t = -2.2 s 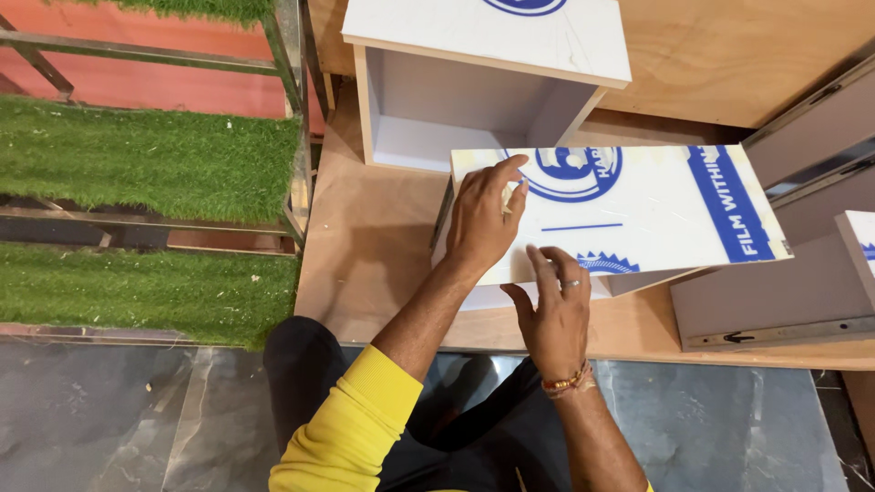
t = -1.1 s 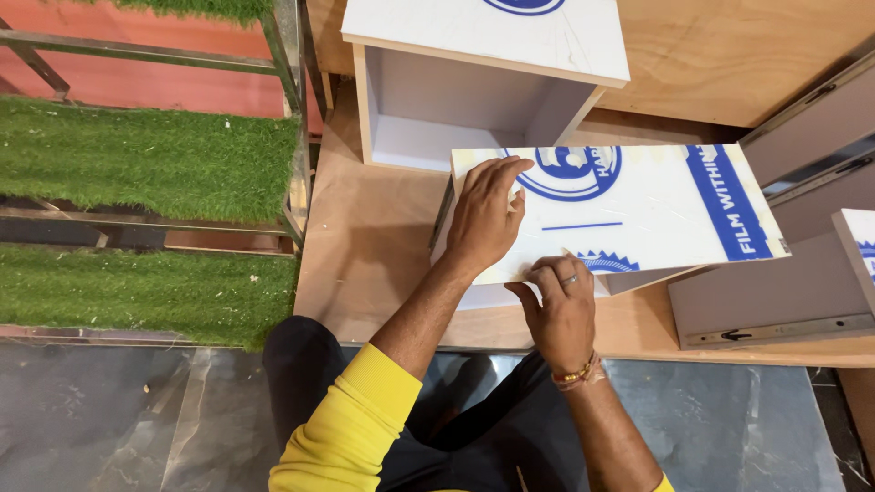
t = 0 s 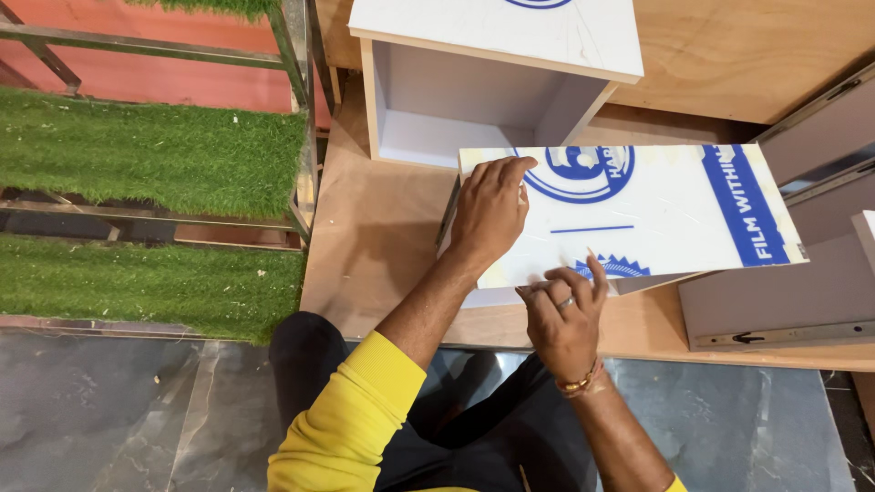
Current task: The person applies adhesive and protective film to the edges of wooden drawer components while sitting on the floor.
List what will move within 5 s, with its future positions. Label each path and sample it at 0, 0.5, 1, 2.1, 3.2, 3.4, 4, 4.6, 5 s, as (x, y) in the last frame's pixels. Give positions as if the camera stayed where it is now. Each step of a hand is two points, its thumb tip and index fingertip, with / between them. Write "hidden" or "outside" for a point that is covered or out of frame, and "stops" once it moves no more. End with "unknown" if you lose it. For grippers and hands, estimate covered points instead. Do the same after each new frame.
crumpled wad of masking tape: hidden hidden hidden hidden (507, 184) (482, 180) (411, 333) (400, 339) (388, 346)
thin blue and clear film strip: (591, 276) (579, 287) (587, 290) (580, 288) (608, 295) stops
left hand: (522, 187)/(529, 160) (519, 189)/(528, 166) (518, 192)/(525, 165) (514, 193)/(520, 166) (515, 176)/(516, 158) (488, 148)/(502, 149) (413, 298)/(428, 304) (404, 308)/(417, 313) (390, 314)/(404, 318)
right hand: (523, 288)/(530, 294) (523, 302)/(529, 309) (520, 303)/(535, 314) (534, 296)/(526, 301) (561, 334)/(556, 324) (491, 314)/(514, 273) (483, 278)/(495, 259) (490, 282)/(481, 249) (493, 283)/(488, 252)

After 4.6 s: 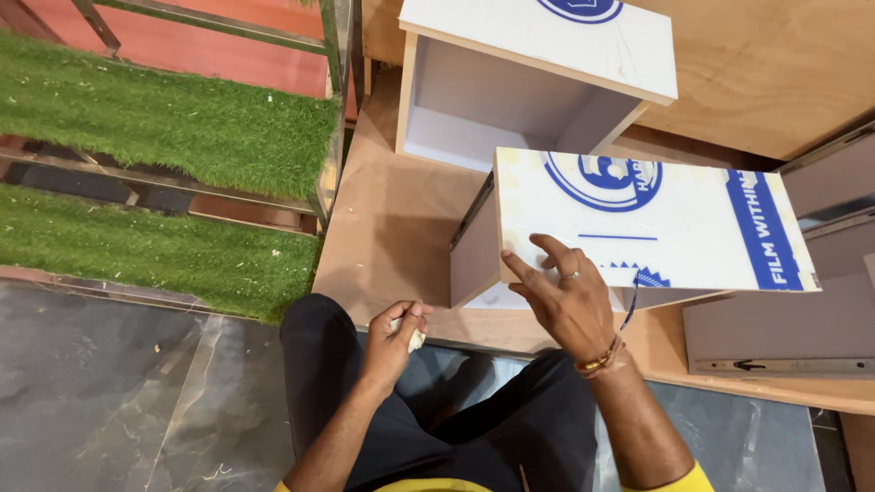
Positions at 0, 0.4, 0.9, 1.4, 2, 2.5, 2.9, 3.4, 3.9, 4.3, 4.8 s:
crumpled wad of masking tape: (413, 338) (400, 343) (400, 343) (471, 222) hidden hidden hidden (564, 238) (546, 283) (592, 246) (564, 226)
thin blue and clear film strip: (630, 307) (630, 307) (630, 307) (630, 307) (630, 307) (630, 307) (630, 307) (630, 307) (630, 307) (660, 324) (637, 341)
left hand: (419, 306)/(431, 313) (405, 311)/(417, 317) (406, 313)/(417, 318) (498, 217)/(499, 206) (548, 188)/(551, 185) (546, 183)/(551, 181) (547, 183)/(550, 181) (595, 258)/(594, 224) (576, 274)/(573, 273) (607, 252)/(595, 239) (607, 236)/(581, 223)
right hand: (511, 288)/(507, 254) (514, 289)/(513, 258) (512, 288)/(516, 264) (520, 264)/(526, 263) (513, 273)/(530, 265) (505, 298)/(510, 294) (473, 354)/(468, 341) (620, 360)/(573, 344) (641, 335)/(653, 319) (674, 358)/(649, 376) (758, 460)/(761, 460)

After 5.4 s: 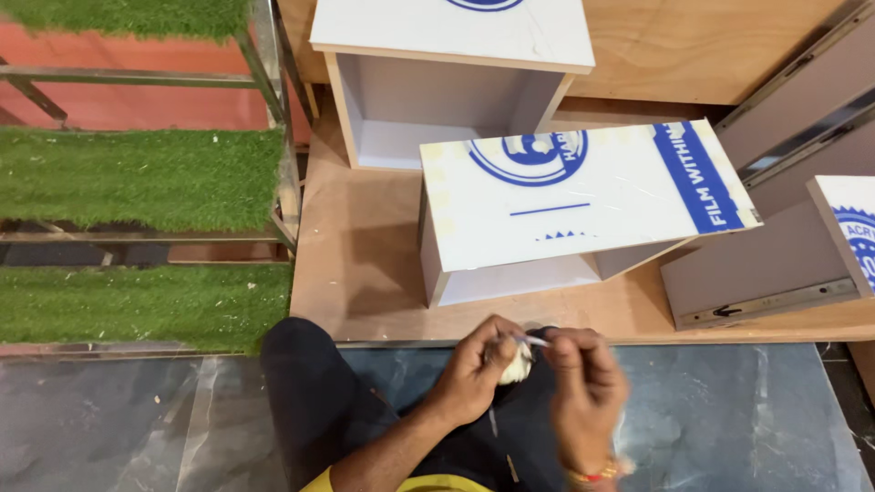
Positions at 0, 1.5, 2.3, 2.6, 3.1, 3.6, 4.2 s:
drawer with white and blue film-covered front: (581, 201) (513, 227) (504, 207) stops
crumpled wad of masking tape: (514, 364) (387, 319) (436, 358) (428, 356) (477, 270) (510, 260) (522, 268)
thin blue and clear film strip: (536, 340) hidden hidden hidden (450, 363) (492, 358) hidden
left hand: (516, 342)/(527, 339) (417, 306)/(393, 283) (471, 347)/(432, 316) (464, 351)/(432, 313) (508, 284)/(480, 236) (528, 264)/(526, 241) (522, 270)/(532, 261)
right hand: (559, 344)/(549, 335) (546, 275)/(540, 243) (560, 241)/(548, 220) (577, 269)/(590, 240) (548, 350)/(560, 326) (552, 349)/(568, 327) (549, 354)/(560, 338)

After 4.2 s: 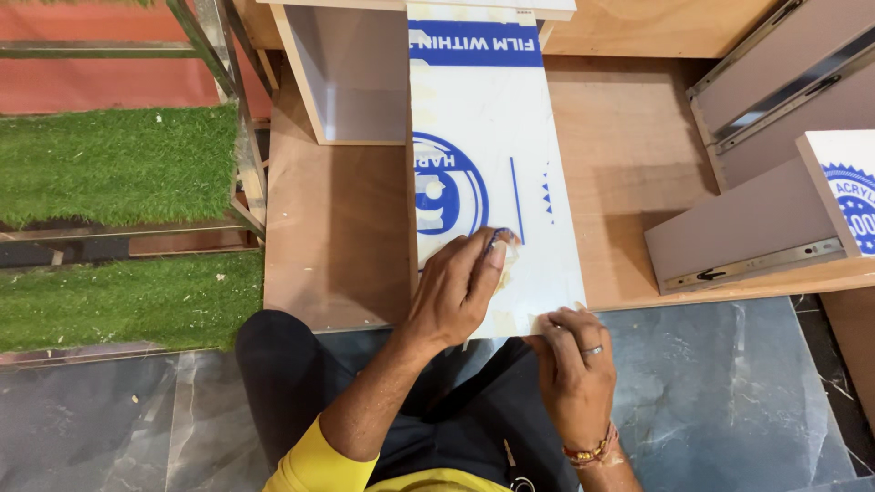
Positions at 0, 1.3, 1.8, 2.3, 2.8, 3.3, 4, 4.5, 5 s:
crumpled wad of masking tape: (500, 246) hidden (485, 259) (421, 282) (375, 310) (367, 322) (419, 394) (365, 345) (373, 341)
thin blue and clear film strip: hidden (467, 345) (447, 348) (427, 352) (397, 382) (389, 394) hidden hidden hidden
left hand: (500, 248)/(510, 238) (489, 242)/(516, 224) (491, 274)/(504, 235) (433, 278)/(439, 238) (358, 300)/(381, 277) (347, 313)/(377, 289) (447, 415)/(436, 349) (360, 326)/(360, 290) (369, 321)/(376, 293)
right hand: (533, 334)/(543, 317) (537, 338)/(535, 339) (468, 401)/(465, 382) (497, 338)/(512, 285) (486, 333)/(494, 306) (508, 339)/(511, 336) (469, 427)/(448, 400) (455, 331)/(468, 300) (457, 331)/(469, 303)

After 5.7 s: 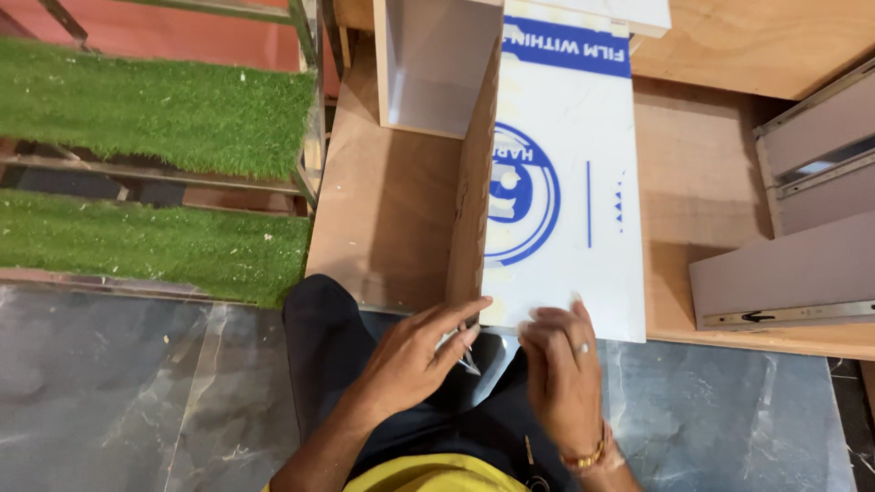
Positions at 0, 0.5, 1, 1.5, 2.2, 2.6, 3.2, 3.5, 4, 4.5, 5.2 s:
drawer with white and blue film-covered front: (558, 178) (558, 178) (558, 178) (558, 178) (558, 178) (558, 178) (558, 178) (560, 175) (565, 202) (534, 218) (497, 164)
crumpled wad of masking tape: (454, 339) (436, 323) (407, 324) (407, 322) (417, 309) (430, 325) (448, 105) (483, 78) (474, 76) (410, 104) (326, 239)
left hand: (474, 333)/(484, 301) (455, 369)/(454, 294) (417, 310)/(422, 281) (419, 310)/(424, 284) (411, 307)/(422, 286) (446, 368)/(448, 307) (462, 69)/(462, 46) (528, 41)/(504, 72) (512, 52)/(489, 32) (436, 83)/(416, 61) (354, 216)/(309, 199)
right hand: (526, 335)/(529, 330) (446, 448)/(435, 416) (488, 326)/(492, 279) (483, 322)/(488, 292) (491, 347)/(490, 337) (447, 431)/(444, 406) (526, 337)/(494, 335) (522, 314)/(507, 322) (560, 354)/(550, 355) (589, 381)/(582, 369) (683, 181)/(674, 188)

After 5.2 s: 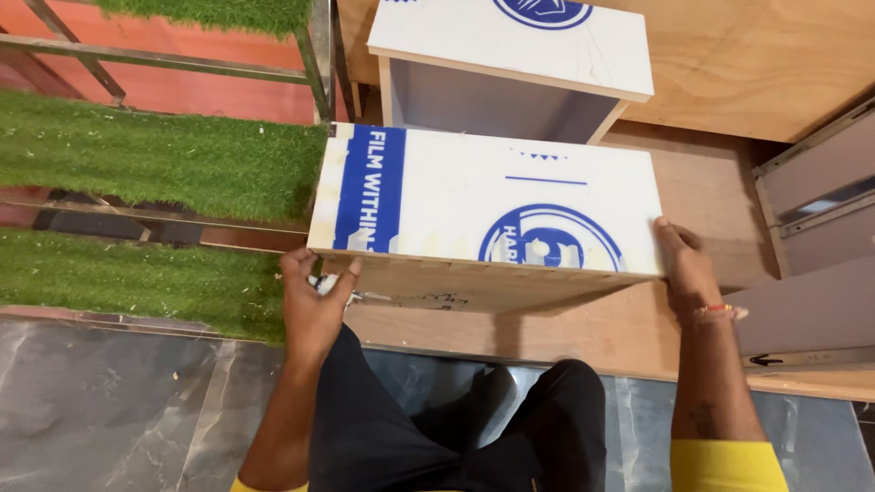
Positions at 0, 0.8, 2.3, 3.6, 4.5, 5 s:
crumpled wad of masking tape: (328, 286) hidden (505, 188) (475, 185) (468, 167) (504, 201)
left hand: (353, 264)/(313, 249) (536, 178)/(527, 185) (537, 174)/(529, 183) (491, 185)/(502, 164) (491, 157)/(491, 148) (518, 228)/(523, 191)
right hand: (661, 222)/(656, 228) (637, 270)/(654, 243) (616, 309)/(615, 308) (606, 266)/(622, 245) (615, 284)/(615, 282) (564, 266)/(527, 254)

